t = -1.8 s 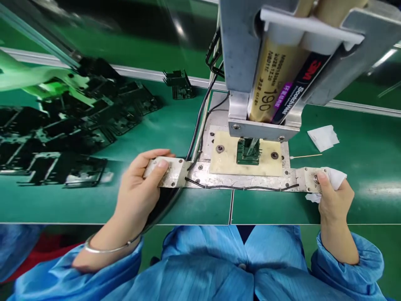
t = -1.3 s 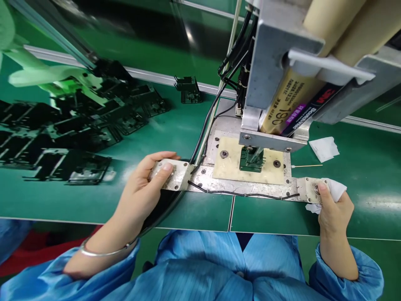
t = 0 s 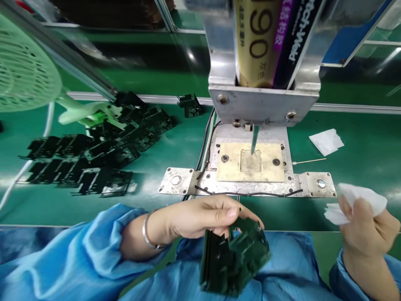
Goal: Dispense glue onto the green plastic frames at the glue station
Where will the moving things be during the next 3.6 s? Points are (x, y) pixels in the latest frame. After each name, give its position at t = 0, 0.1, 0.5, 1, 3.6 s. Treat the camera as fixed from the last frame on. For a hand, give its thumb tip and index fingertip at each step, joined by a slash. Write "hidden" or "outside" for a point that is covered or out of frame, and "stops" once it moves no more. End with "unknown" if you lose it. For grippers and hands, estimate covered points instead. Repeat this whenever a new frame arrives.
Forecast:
green plastic frame: (234, 258) (234, 275) (238, 299) (237, 236) hidden
green plastic frame: (190, 105) (190, 105) (190, 105) (190, 105) (188, 144)
white wiping cloth: (357, 201) (347, 208) (265, 265) hidden (341, 200)
left hand: (246, 212)/(263, 226) (249, 229)/(268, 254) (256, 262)/(233, 265) (240, 287)/(228, 214) (180, 152)/(198, 129)

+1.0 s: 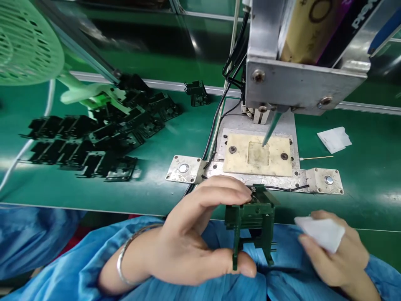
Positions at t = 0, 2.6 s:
green plastic frame: (197, 93) (199, 131)
left hand: (256, 273)/(248, 201) (193, 138)/(208, 117)

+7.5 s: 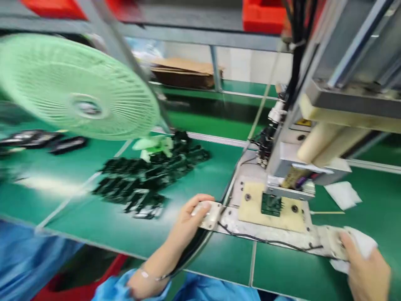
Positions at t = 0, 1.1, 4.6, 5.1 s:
green plastic frame: (198, 156) (198, 156) hidden (218, 158)
left hand: (213, 203)/(213, 201) (277, 212)/(268, 186) (233, 125)/(226, 122) (222, 161)/(219, 152)

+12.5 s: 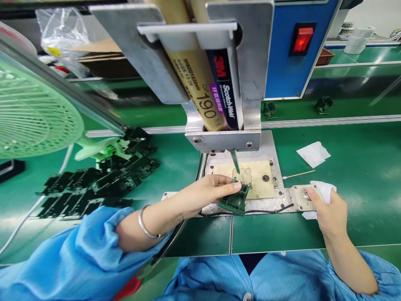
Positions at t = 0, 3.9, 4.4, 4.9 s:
green plastic frame: (234, 197) (215, 113) (215, 113) hidden
green plastic frame: (143, 166) (124, 187) (206, 215) (235, 191)
white wiping cloth: (321, 194) hidden (336, 221) (332, 220)
left hand: (245, 185)/(239, 192) (145, 157)/(150, 159) (209, 213)/(218, 198) (243, 188)/(241, 179)

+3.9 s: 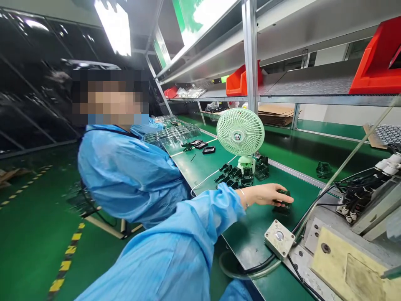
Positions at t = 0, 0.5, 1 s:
green plastic frame: (282, 201) (346, 286) (393, 295)
left hand: (295, 187)/(288, 188) (351, 289)/(334, 269) outside/(372, 274)

